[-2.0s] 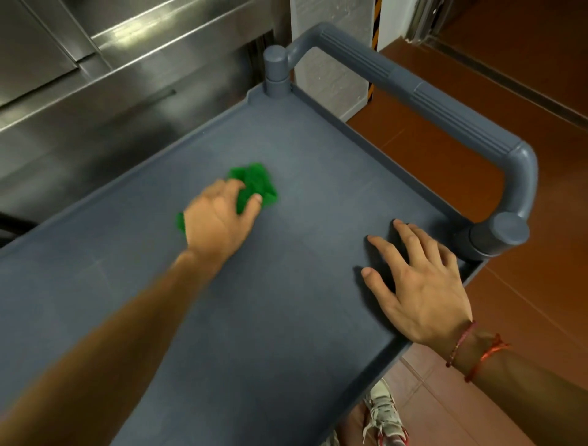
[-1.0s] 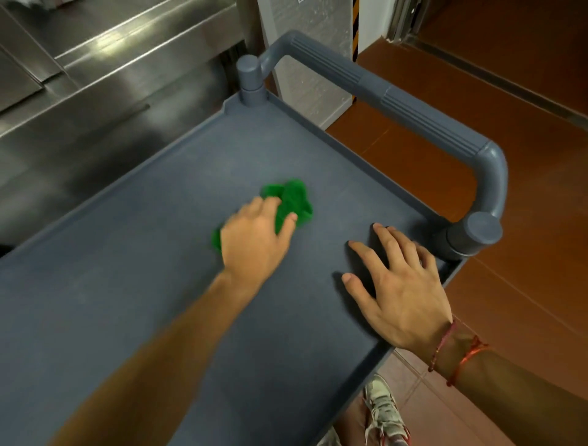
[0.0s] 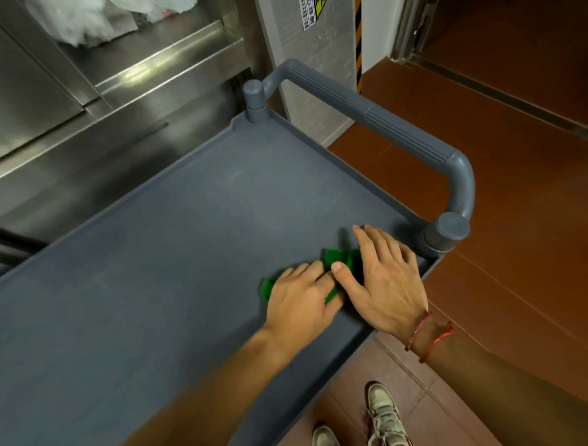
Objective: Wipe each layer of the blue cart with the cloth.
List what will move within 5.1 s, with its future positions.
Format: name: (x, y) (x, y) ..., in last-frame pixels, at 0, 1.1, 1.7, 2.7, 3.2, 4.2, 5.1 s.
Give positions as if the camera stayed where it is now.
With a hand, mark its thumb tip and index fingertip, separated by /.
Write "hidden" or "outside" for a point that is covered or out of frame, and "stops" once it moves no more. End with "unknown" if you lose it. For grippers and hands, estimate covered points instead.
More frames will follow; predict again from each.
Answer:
green cleaning cloth: (314, 279) (366, 273) (379, 253) (301, 172) (235, 141) (354, 210) (323, 249)
left hand: (339, 286)/(331, 279) (388, 276)/(377, 256) (411, 259)/(398, 248) (316, 173)/(306, 172) (248, 132)/(235, 131) (374, 214)/(365, 210) (312, 212)/(326, 235)
right hand: (335, 260)/(355, 230) (404, 149)/(424, 144) (387, 135)/(401, 127) (382, 136)/(396, 121) (379, 134)/(396, 122) (383, 132)/(400, 124) (348, 171)/(332, 137)

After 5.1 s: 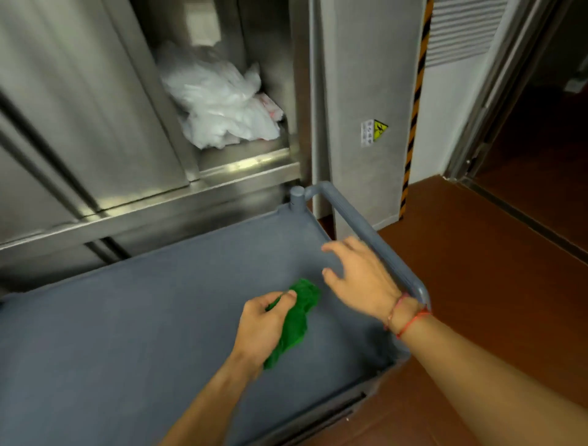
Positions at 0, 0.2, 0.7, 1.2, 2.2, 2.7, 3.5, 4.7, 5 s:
green cleaning cloth: (292, 319) (248, 347) outside outside outside outside outside outside outside
left hand: (292, 292)/(298, 311) (245, 312)/(259, 321) outside outside outside outside outside outside outside
right hand: (325, 272)/(323, 247) (258, 361)/(230, 305) outside outside outside outside outside outside outside

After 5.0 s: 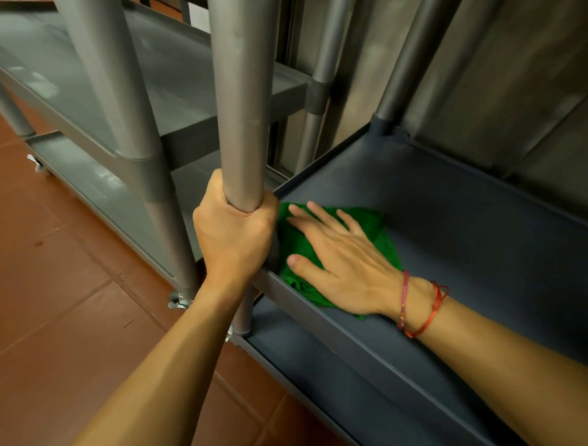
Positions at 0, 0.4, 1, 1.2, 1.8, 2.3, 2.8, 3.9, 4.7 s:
green cleaning cloth: (333, 253) (358, 209) (360, 221) (376, 214) (370, 220) (367, 259) (390, 189) (389, 165) (425, 171)
left hand: (269, 193)/(251, 191) (268, 192)/(249, 186) (268, 192)/(248, 188) (266, 192)/(245, 184) (350, 232)/(345, 226) (344, 206)/(320, 181) (347, 221)/(321, 194) (343, 235)/(318, 203) (342, 236)/(320, 206)
right hand: (292, 256)/(287, 215) (330, 194)/(335, 173) (333, 211)/(327, 184) (348, 199)/(348, 179) (344, 212)/(336, 192) (326, 290)/(301, 261) (382, 175)/(379, 165) (377, 156)/(378, 155) (415, 165)/(419, 164)

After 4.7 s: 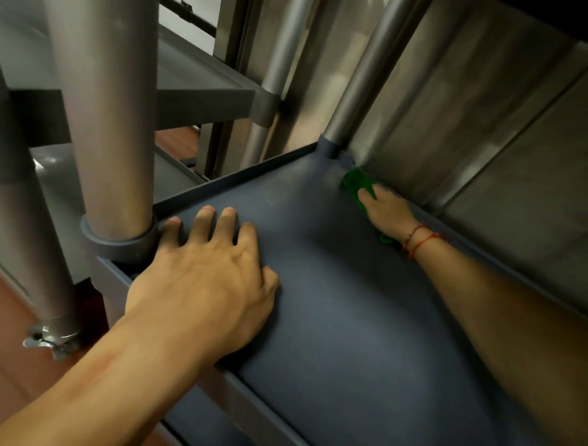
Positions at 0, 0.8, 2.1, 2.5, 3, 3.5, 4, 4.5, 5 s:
green cleaning cloth: (368, 199) (361, 240) outside (419, 399) (416, 336) (417, 255) (410, 294) (450, 252) (424, 308)
left hand: (273, 257)/(250, 218) (270, 255)/(248, 224) (279, 265)/(261, 246) (372, 330)/(348, 289) (384, 329)/(344, 306) (380, 341)/(342, 307) (391, 352)/(351, 305) stops
right hand: (360, 191)/(363, 191) (351, 235)/(350, 214) outside/(373, 389) (395, 406)/(367, 338) (407, 344)/(389, 288) (411, 249)/(409, 231) (405, 313)/(384, 273) (447, 249)/(442, 234) (427, 314)/(406, 275)

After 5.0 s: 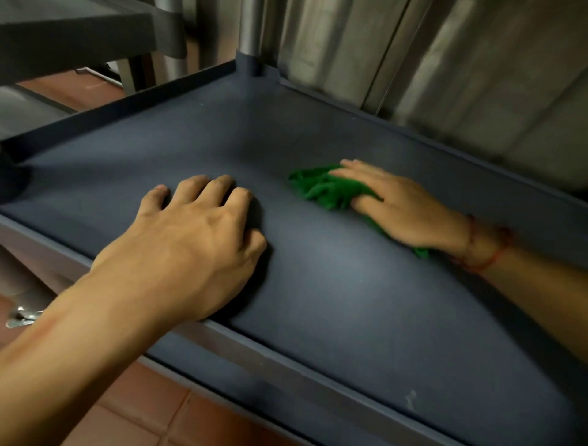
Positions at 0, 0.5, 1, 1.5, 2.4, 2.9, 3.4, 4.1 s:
green cleaning cloth: (349, 196) (413, 161) (418, 168) (408, 217) (430, 335) (445, 255) (554, 432) (570, 436)
left hand: (266, 222)/(253, 197) (269, 221)/(255, 198) (281, 229)/(266, 194) (279, 237)/(266, 212) (384, 270)/(356, 230) (379, 274)/(349, 248) (441, 304)/(410, 268) (577, 439)/outside
right hand: (351, 200)/(330, 170) (410, 162)/(401, 145) (419, 172)/(409, 155) (408, 223)/(394, 190) (436, 360)/(383, 310) (448, 268)/(428, 229) outside/(564, 354) outside

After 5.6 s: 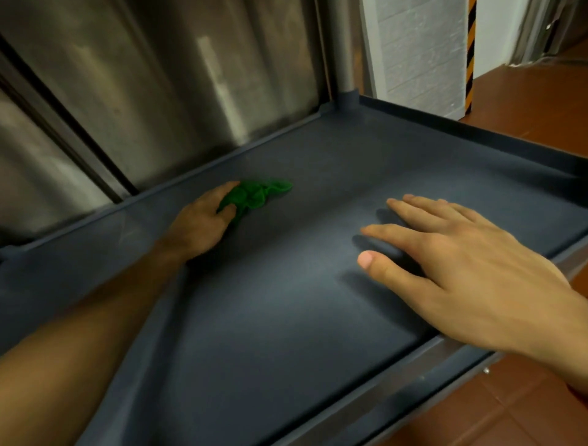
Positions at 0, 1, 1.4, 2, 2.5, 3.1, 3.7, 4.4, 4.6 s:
green cleaning cloth: (243, 200) (259, 188) (249, 162) (308, 206) (289, 178) (350, 223) (431, 295) (414, 221) (474, 262)
left hand: (233, 206)/(235, 181) (246, 192)/(249, 174) (241, 170)/(239, 155) (295, 208)/(300, 187) (280, 185)/(283, 168) (342, 225)/(352, 207) (425, 299)/(439, 274) (415, 228)/(418, 205) (494, 272)/(513, 260)
right hand: (365, 256)/(351, 221) (363, 264)/(354, 218) (361, 252)/(362, 219) (365, 250)/(365, 212) (368, 241)/(370, 204) (390, 220)/(372, 208) (486, 142)/(477, 182) (499, 128)/(506, 177) (496, 131)/(492, 176)

